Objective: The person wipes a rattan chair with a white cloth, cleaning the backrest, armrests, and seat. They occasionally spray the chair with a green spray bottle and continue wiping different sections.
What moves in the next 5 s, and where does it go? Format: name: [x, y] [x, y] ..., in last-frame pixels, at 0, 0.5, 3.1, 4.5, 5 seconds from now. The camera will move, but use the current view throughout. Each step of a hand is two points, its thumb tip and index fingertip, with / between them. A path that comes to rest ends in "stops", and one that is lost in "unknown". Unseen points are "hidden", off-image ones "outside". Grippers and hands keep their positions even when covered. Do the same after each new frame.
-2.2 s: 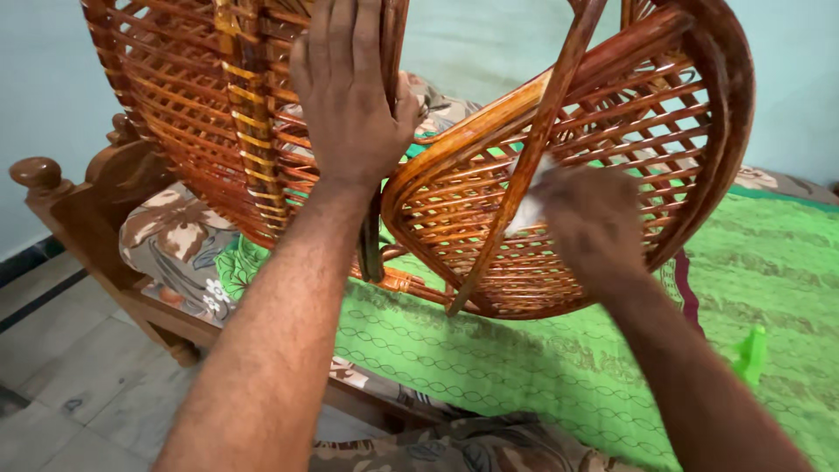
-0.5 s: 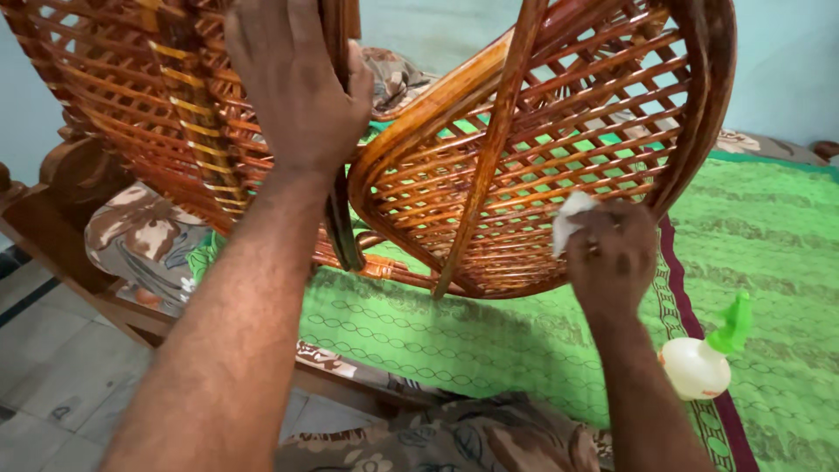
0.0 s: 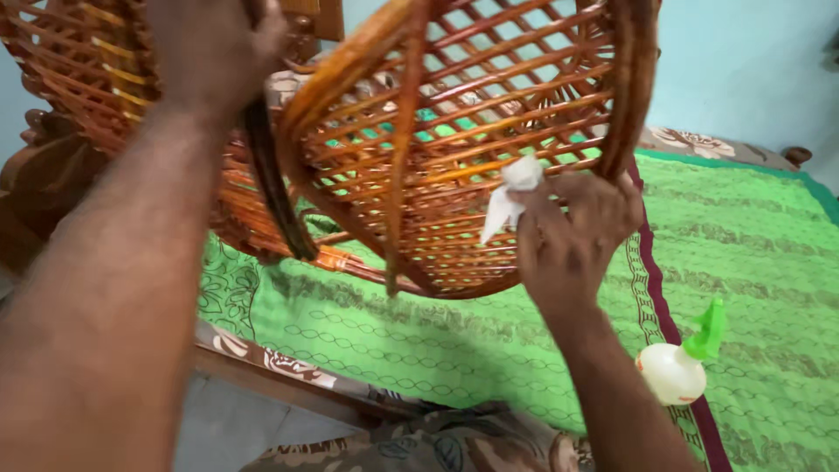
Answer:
rattan chair: [398, 131] [393, 133] [381, 141] hidden hidden
white cloth: [511, 194] [418, 172] [384, 0] [358, 189] [368, 276]
right hand: [524, 210]/[511, 204] [452, 171]/[438, 158] [441, 4]/outside [381, 214]/[363, 203] [373, 289]/[360, 270]

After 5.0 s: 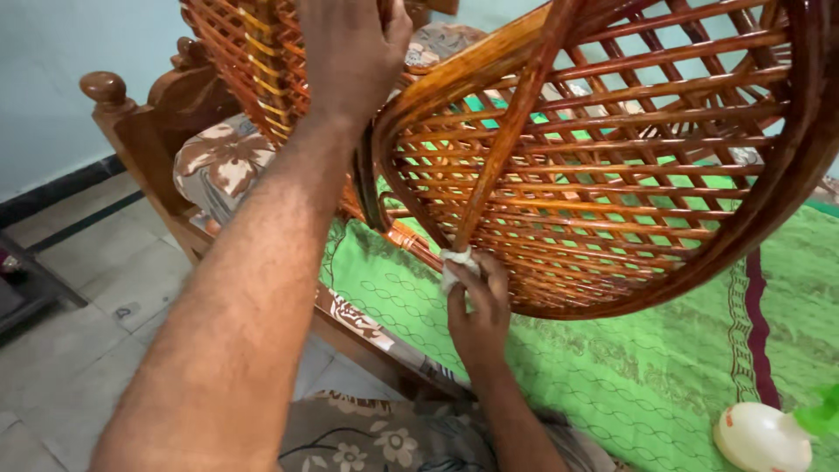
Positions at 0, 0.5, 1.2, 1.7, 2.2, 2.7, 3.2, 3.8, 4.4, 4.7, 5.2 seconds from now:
rattan chair: hidden hidden [497, 151] [488, 142] [494, 149] [493, 146] [495, 145] [502, 140] [504, 135] [493, 133] [506, 132]
white cloth: [458, 267] [455, 281] [440, 296] [431, 210] [401, 148] [402, 154] [479, 127] [482, 151] [498, 126] [438, 170] [504, 130]
right hand: [458, 282]/[452, 260] [450, 302]/[451, 283] [450, 310]/[450, 300] [472, 299]/[473, 284] [471, 299]/[473, 285] stops

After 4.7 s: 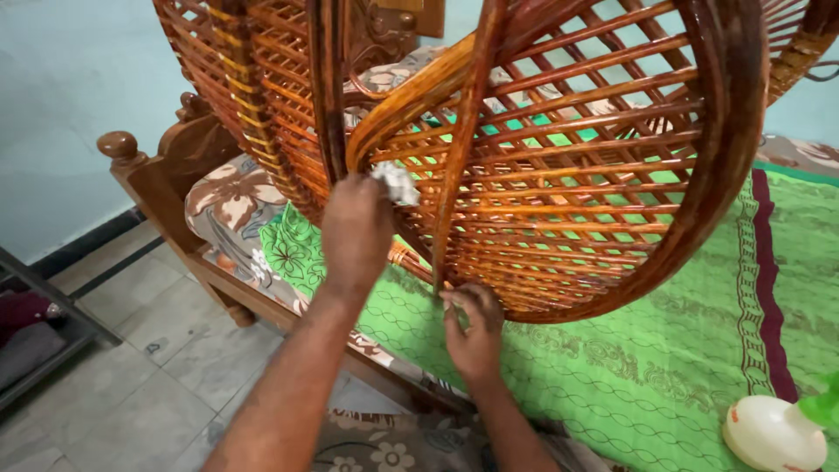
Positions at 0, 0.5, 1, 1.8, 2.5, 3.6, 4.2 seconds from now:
rattan chair: [459, 144] [470, 142] [463, 141] [468, 151] [470, 150] [458, 125] [447, 183]
white cloth: [395, 184] [441, 142] [442, 245] [432, 276] [555, 219] [626, 225] [408, 308]
left hand: [389, 188]/[389, 182] [424, 155]/[424, 144] [420, 261]/[424, 234] [434, 289]/[435, 277] [470, 213]/[472, 215] [460, 211]/[433, 201] [334, 196]/[333, 179]
right hand: [448, 304]/[448, 294] [449, 305]/[448, 294] [450, 305]/[448, 294] [449, 312]/[457, 283] [551, 242]/[549, 229] [640, 228]/[647, 215] [427, 313]/[428, 297]

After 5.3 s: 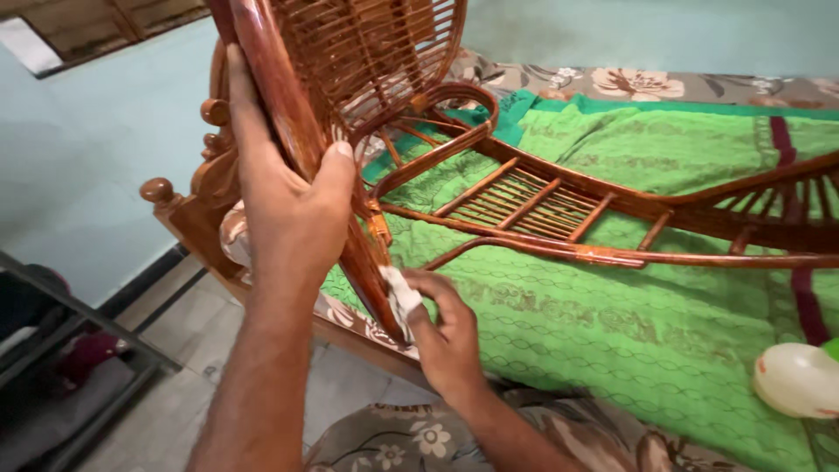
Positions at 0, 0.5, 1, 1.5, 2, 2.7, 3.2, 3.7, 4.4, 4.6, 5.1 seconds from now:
rattan chair: [433, 151] [429, 143] [460, 170] [425, 167] [501, 173] [452, 178] [417, 179] [420, 183] [411, 172] [413, 171] [387, 155]
white cloth: [401, 299] [334, 261] [354, 275] [404, 271] [377, 207] [330, 215] [345, 225] [349, 223] [251, 199] [247, 192] [226, 181]
spray bottle with green nozzle: [800, 378] [800, 378] [800, 378] [800, 378] [800, 378] [781, 370] [488, 256] [467, 250] stops
left hand: [345, 143]/[237, 49] [281, 154]/[212, 50] [308, 198]/[265, 172] [417, 297]/[413, 263] [383, 229]/[390, 199] [339, 235]/[328, 218] [363, 222]/[339, 214] [358, 220]/[343, 216] [262, 200]/[240, 199] [259, 197]/[240, 195] [240, 180]/[226, 174]
right hand: [413, 301]/[406, 277] [360, 268]/[346, 247] [373, 291]/[368, 271] [414, 288]/[410, 269] [666, 312]/[664, 286] [760, 360]/[803, 360] [487, 259]/[499, 245] [551, 254]/[568, 241] [583, 335]/[597, 301] [565, 349]/[582, 316] [408, 291]/[398, 266]

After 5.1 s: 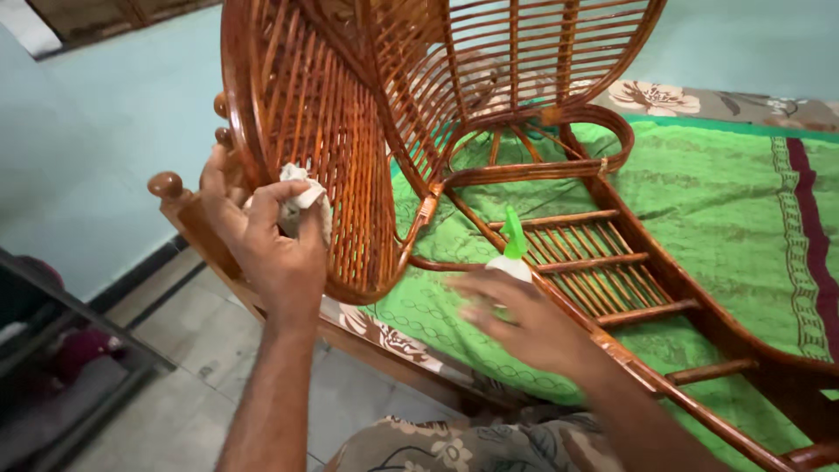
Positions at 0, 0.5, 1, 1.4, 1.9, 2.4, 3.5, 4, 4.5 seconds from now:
rattan chair: [465, 177] [448, 176] [443, 173] [435, 174] [440, 174] [453, 175] [443, 172] stops
white cloth: [302, 199] [339, 213] [301, 195] [277, 180] [281, 70] [326, 146] [355, 209] [377, 255] [360, 281]
left hand: [315, 198]/[304, 193] [261, 40]/[225, 6] [228, 41]/[244, 9] [212, 42]/[231, 11] [239, 61]/[226, 17] [269, 128]/[272, 69] [268, 136]/[274, 83] [263, 143]/[271, 81] [255, 145]/[270, 84]
right hand: [470, 315]/[455, 287] [356, 214]/[353, 201] [302, 220]/[294, 206] [269, 204]/[271, 182] [273, 105]/[267, 70] [318, 180]/[316, 139] [348, 236]/[349, 214] [367, 280]/[357, 258] [363, 306]/[363, 287]

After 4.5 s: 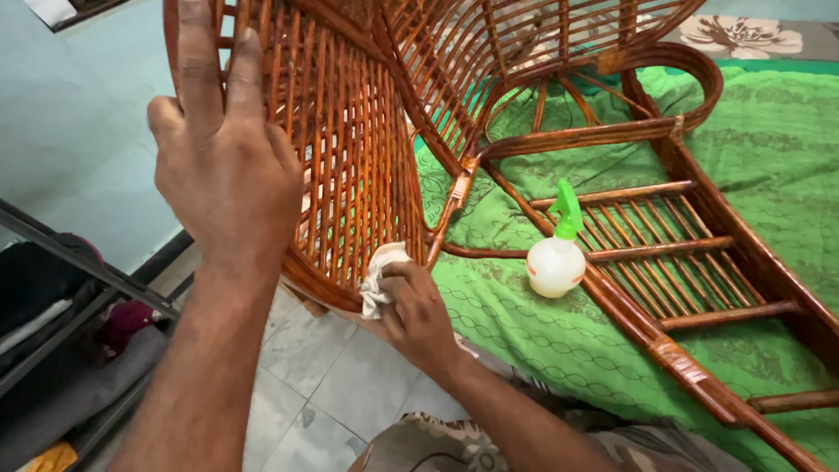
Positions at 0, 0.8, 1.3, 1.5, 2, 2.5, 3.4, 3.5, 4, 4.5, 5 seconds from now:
rattan chair: [478, 157] [490, 154] [496, 157] [478, 153] [474, 159] [487, 145] [483, 138] [477, 145] [471, 150] [482, 150] [472, 151]
white cloth: [381, 277] [433, 293] [477, 298] [472, 284] [390, 242] [414, 271] [357, 198] [343, 220] [301, 187] [326, 210] [274, 67]
left hand: [236, 133]/[243, 52] [262, 140]/[265, 93] [408, 283]/[400, 224] [443, 287]/[426, 239] [432, 340]/[427, 311] [251, 82]/outside [248, 115]/[163, 57] [249, 109]/[162, 59] [243, 121]/[162, 66] [244, 116]/[167, 69] [233, 109]/[172, 69]
right hand: [386, 304]/[384, 284] [444, 300]/[438, 280] [485, 290]/[472, 266] [480, 269]/[479, 249] [401, 251]/[392, 241] [419, 283]/[421, 266] [358, 206]/[351, 179] [342, 232]/[335, 209] [310, 207]/[294, 183] [332, 215]/[317, 187] [277, 82]/[267, 49]

